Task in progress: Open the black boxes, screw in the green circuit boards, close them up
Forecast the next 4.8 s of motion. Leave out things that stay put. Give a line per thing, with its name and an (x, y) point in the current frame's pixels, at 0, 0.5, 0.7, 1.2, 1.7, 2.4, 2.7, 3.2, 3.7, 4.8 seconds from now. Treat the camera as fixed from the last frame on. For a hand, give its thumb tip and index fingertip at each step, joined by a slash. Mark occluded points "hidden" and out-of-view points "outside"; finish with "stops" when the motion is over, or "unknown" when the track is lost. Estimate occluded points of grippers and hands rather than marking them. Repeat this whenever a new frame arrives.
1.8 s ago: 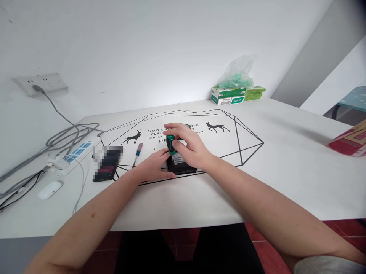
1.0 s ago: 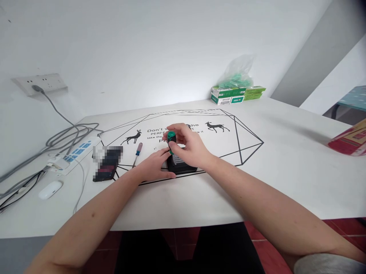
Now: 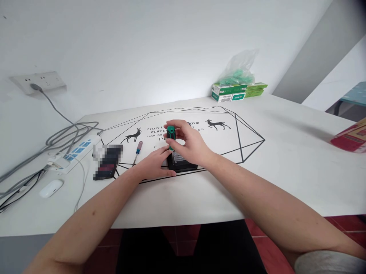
green and black screwdriver: (171, 142) (175, 136) (176, 135) (185, 131) (193, 136) (206, 143) stops
small screwdriver with pink and blue handle: (137, 153) (137, 153) (137, 153) (144, 149) (149, 146) (152, 141) (155, 141) (154, 142) (157, 141) (158, 143)
left hand: (177, 174)/(178, 152) (173, 161)/(172, 158) (167, 153)/(167, 157) (145, 145)/(145, 142) (147, 133)/(145, 138) (150, 130)/(142, 137) (159, 136)/(146, 137) (154, 134)/(142, 137) (156, 135)/(149, 127) (164, 142)/(157, 129)
right hand: (169, 140)/(165, 126) (172, 133)/(173, 120) (174, 131)/(175, 118) (178, 127)/(177, 116) (195, 138)/(194, 135) (182, 175)/(169, 152) (181, 175)/(168, 152) (181, 175)/(169, 151) (181, 175)/(169, 152) (173, 174)/(162, 149)

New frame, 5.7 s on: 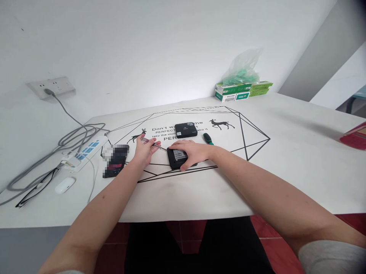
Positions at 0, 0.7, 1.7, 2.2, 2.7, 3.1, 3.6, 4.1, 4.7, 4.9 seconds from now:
small screwdriver with pink and blue handle: (156, 145) (162, 149) (151, 150) stops
black box cover with label and inner metal plate: (181, 156) (181, 158) (178, 153) (185, 141) (179, 165) (181, 171) stops
black plastic box shell: (181, 161) (180, 162) (178, 158) (181, 154) (178, 149) stops
green circuit board: hidden hidden hidden (181, 152) (175, 148) (177, 147) (178, 147) (179, 148) (179, 144) (199, 135)
left hand: (155, 138)/(145, 135) (165, 142)/(158, 136) (176, 166)/(174, 145) (173, 161)/(174, 149) (170, 155)/(169, 148) (169, 154)/(169, 147) (170, 154)/(169, 145) (172, 155)/(169, 144) (166, 144)/(170, 138) (171, 154)/(169, 146)
right hand: (181, 171)/(168, 149) (187, 173)/(168, 150) (177, 164)/(172, 148) (178, 139)/(172, 128) (188, 169)/(184, 155) (198, 184)/(191, 166) (171, 150)/(169, 152) (171, 149)/(170, 148) (179, 136)/(183, 136) (195, 131)/(198, 127)

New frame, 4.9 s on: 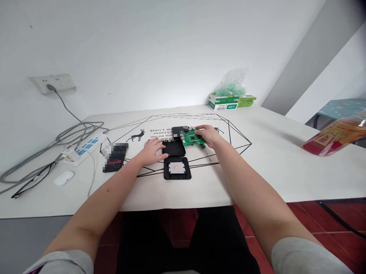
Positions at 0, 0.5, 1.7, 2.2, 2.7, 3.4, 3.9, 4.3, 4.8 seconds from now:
green and black screwdriver: (204, 148) hidden (174, 141) (169, 142) (170, 142) (171, 147) stops
green circuit board: (193, 138) (193, 144) (197, 147) stops
left hand: (167, 154)/(166, 146) (166, 153)/(164, 145) (175, 176)/(171, 166) (174, 177)/(170, 165) (175, 176)/(178, 154) (174, 176)/(178, 157) stops
right hand: (190, 134)/(192, 131) (195, 138)/(196, 136) (172, 135)/(174, 124) (167, 141)/(166, 129) (167, 140)/(166, 129) (168, 138)/(166, 134) (174, 132)/(166, 132) (173, 133)/(171, 133) (173, 135)/(167, 130)

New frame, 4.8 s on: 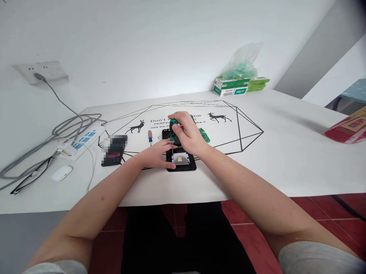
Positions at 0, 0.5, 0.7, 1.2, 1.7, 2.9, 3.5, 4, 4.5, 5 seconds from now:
left hand: (176, 168)/(179, 148) (173, 168)/(176, 148) (173, 167)/(176, 149) (173, 164)/(175, 145) (173, 162)/(175, 145) (172, 161)/(174, 146) (171, 161)/(174, 146) (172, 161)/(174, 146) (172, 162)/(175, 146) (169, 148)/(167, 150)
right hand: (174, 124)/(167, 119) (181, 122)/(173, 120) (171, 126)/(175, 121) (177, 123)/(168, 120) (169, 129)/(171, 123) (174, 127)/(173, 121) (179, 126)/(173, 125) (177, 127)/(169, 119) (173, 130)/(168, 120) (175, 125)/(175, 115)

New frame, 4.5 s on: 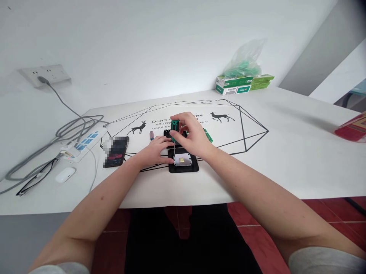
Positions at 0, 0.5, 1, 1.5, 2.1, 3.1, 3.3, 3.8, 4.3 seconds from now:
green and black screwdriver: (175, 135) (176, 131) (177, 128) (179, 135) (175, 142) (174, 142) (174, 142) (174, 147) (175, 145)
left hand: (174, 163)/(177, 147) (171, 149)/(169, 151) (163, 141)/(165, 141) (166, 145)/(168, 142) (173, 168)/(177, 156) stops
right hand: (174, 130)/(169, 121) (177, 126)/(176, 115) (178, 125)/(177, 115) (178, 128)/(176, 118) (173, 138)/(168, 128) (170, 138)/(167, 129) (168, 140)/(168, 131) (173, 132)/(167, 133) (176, 128)/(170, 133)

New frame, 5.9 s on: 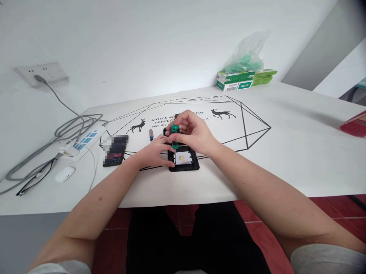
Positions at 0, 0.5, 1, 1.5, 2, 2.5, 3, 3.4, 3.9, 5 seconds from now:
green and black screwdriver: (175, 142) (174, 142) (176, 141) (172, 141) (173, 140) (173, 141) (173, 140) (172, 140) (177, 132) (185, 126)
left hand: (173, 167)/(175, 155) (174, 167)/(179, 150) (172, 165)/(179, 150) (173, 165)/(180, 149) (173, 164)/(176, 152) (172, 165)/(179, 149) (173, 165)/(177, 152) (173, 164)/(178, 150) (173, 162)/(178, 151) (158, 136)/(160, 136)
right hand: (170, 138)/(176, 126) (178, 126)/(166, 128) (170, 133)/(174, 126) (177, 127)/(165, 127) (168, 138)/(175, 127) (178, 128)/(166, 125) (166, 138)/(173, 125) (170, 137)/(164, 126) (174, 129)/(176, 114) (181, 120)/(185, 109)

